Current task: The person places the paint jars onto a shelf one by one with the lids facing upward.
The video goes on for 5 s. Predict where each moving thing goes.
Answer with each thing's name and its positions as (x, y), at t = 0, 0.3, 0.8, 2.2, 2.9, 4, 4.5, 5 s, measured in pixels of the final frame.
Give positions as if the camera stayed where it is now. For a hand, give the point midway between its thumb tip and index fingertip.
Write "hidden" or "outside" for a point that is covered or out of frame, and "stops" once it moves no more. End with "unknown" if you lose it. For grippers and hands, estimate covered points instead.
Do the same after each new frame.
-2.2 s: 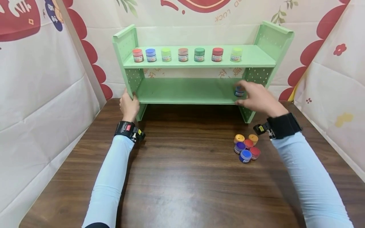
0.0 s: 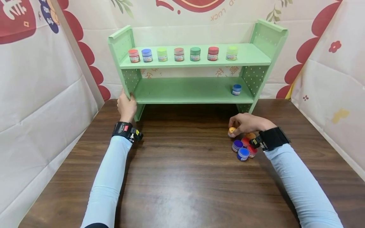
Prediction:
orange paint jar: (232, 132) (231, 132) (231, 132) (231, 129) (231, 116) (223, 91) stops
right hand: (236, 133) (236, 132) (235, 132) (236, 127) (237, 116) (228, 89) (228, 88) (229, 85)

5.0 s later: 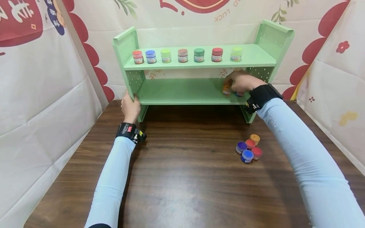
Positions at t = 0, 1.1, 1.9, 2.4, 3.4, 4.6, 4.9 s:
yellow-orange paint jar: (255, 139) (255, 139) (255, 139) (255, 139) (253, 137) (245, 133) (245, 132)
right hand: (233, 86) (237, 92) (248, 122) (257, 130) (259, 135) (249, 130) (249, 131)

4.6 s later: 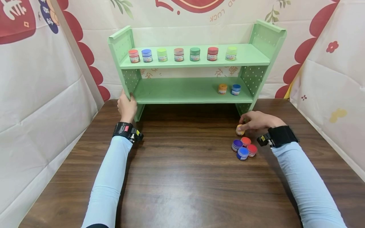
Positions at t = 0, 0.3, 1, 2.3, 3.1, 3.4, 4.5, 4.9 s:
yellow-orange paint jar: (240, 130) (240, 130) (240, 128) (232, 107) (216, 95) (214, 89) (207, 89) (207, 89)
right hand: (244, 128) (245, 129) (244, 126) (239, 105) (222, 94) (220, 87) (211, 88) (212, 87)

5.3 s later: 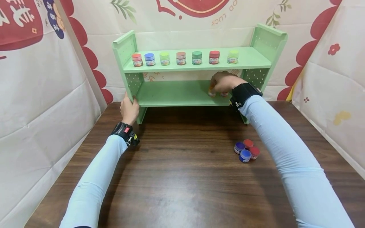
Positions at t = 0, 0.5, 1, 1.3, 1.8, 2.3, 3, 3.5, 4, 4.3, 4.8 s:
red paint jar: (248, 144) (248, 144) (248, 144) (248, 144) (248, 144) (248, 143) (242, 133) stops
right hand: (216, 91) (215, 91) (218, 86) (229, 105) (250, 138) (252, 142) (247, 131) stops

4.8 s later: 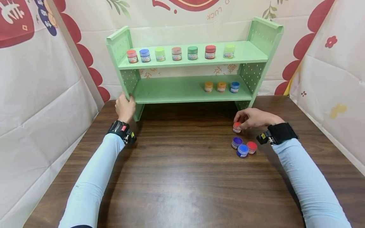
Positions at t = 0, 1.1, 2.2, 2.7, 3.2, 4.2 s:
red paint jar: (237, 127) (234, 125) (200, 92) (196, 88) stops
right hand: (243, 126) (240, 124) (206, 91) (201, 87) stops

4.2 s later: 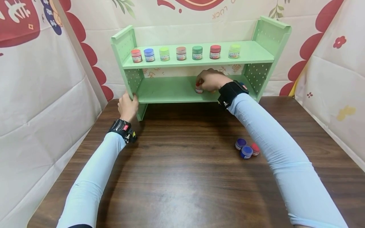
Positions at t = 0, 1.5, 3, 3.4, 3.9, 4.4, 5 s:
dark indigo paint jar: (240, 144) (240, 144) (240, 143) (236, 140) (236, 141) (235, 136) (234, 133)
right hand: (204, 87) (235, 120) (240, 136) (240, 132) (242, 138) (240, 135) (239, 132)

